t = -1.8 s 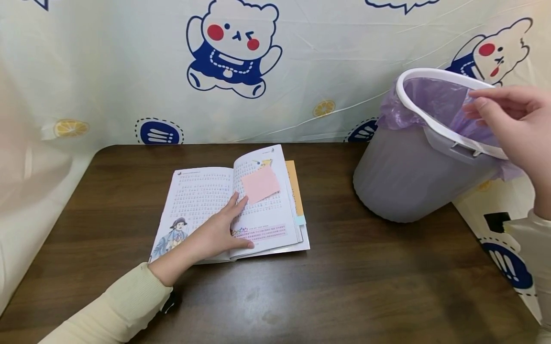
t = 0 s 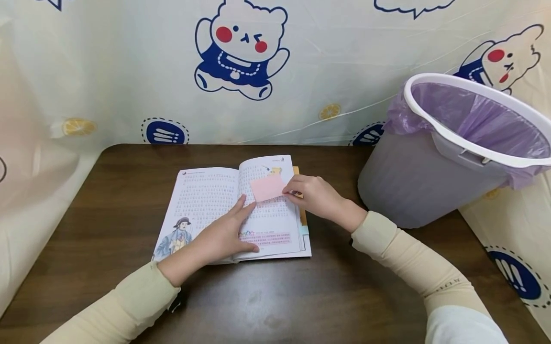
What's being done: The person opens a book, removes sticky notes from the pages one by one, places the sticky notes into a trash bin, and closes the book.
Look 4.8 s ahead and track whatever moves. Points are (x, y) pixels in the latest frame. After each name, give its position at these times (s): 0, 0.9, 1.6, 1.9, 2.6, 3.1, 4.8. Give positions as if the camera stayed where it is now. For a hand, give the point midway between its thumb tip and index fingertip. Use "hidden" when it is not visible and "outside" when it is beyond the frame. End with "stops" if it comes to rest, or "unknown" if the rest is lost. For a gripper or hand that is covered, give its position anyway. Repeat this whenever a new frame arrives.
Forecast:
pink square sticky note: (268, 187) (273, 181) (286, 178) (294, 173) (317, 155) (344, 132) hidden
right hand: (277, 197) (285, 182) (295, 179) (306, 175) (333, 161) (366, 143) unknown

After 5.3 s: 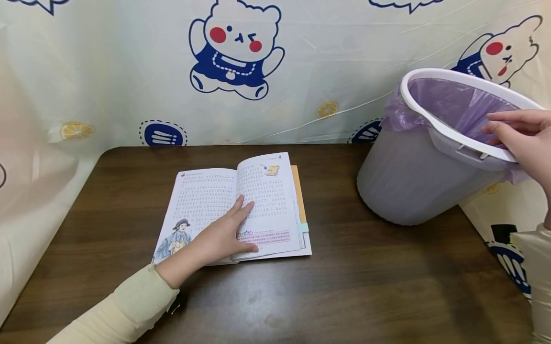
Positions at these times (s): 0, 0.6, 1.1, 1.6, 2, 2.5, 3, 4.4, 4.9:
light blue sticky strip: (304, 227) (304, 227) (304, 227) (304, 227) (304, 227) (305, 225) (301, 223) (286, 229) (285, 230)
right hand: (483, 121) (485, 106) (431, 128) (359, 157) (324, 184) (298, 223) (291, 223) (288, 228) (286, 229)

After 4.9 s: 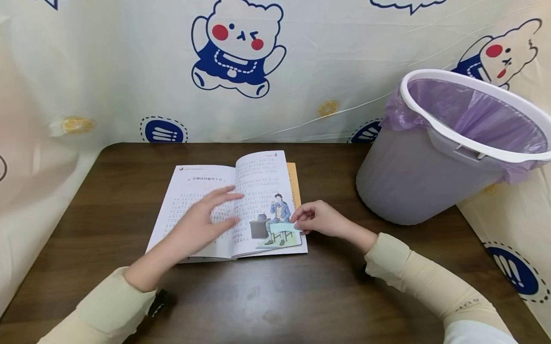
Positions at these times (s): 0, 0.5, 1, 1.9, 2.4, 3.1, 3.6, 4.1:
light blue sticky strip: (284, 227) (286, 228) (289, 231) (290, 228) (296, 222) (309, 200) (326, 183) (356, 160)
left hand: (230, 208) (249, 241) stops
right hand: (286, 227) (287, 227) (291, 229) (297, 227) (303, 221) (316, 198) (335, 182) (369, 159)

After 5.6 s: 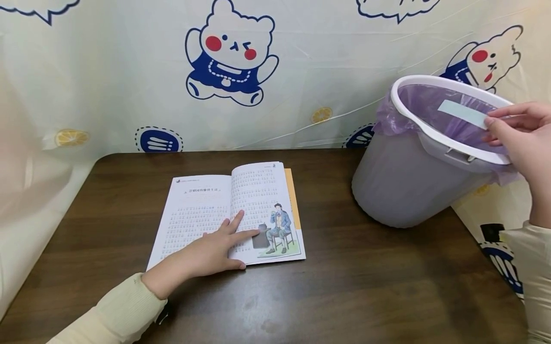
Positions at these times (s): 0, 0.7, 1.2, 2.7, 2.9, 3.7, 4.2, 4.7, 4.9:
illustrated paperback book: (230, 217) (230, 217) (230, 217) (229, 214) (219, 212) (193, 224) (209, 225) (253, 225) (267, 223)
right hand: (481, 116) (473, 118) (442, 120) (281, 214) (257, 210) (194, 240) (212, 241) (258, 235) (277, 223)

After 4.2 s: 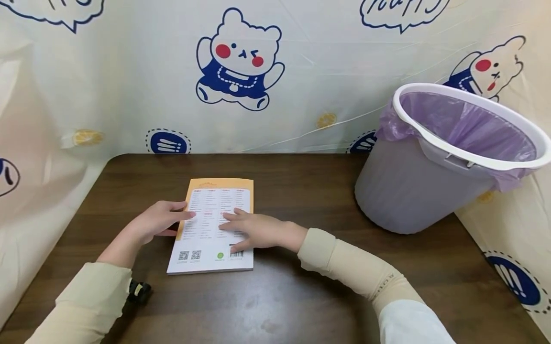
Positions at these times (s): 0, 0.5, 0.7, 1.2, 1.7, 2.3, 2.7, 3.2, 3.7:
illustrated paperback book: (214, 225) (257, 226) (270, 224) (274, 222) (269, 219) (329, 201) (336, 210) (286, 227) (276, 227)
left hand: (183, 211) (222, 210) (234, 210) (240, 210) (236, 208) (225, 199) (226, 201) (214, 200) (215, 198)
right hand: (217, 240) (262, 235) (280, 225) (288, 211) (279, 203) (328, 174) (312, 188) (239, 218) (226, 218)

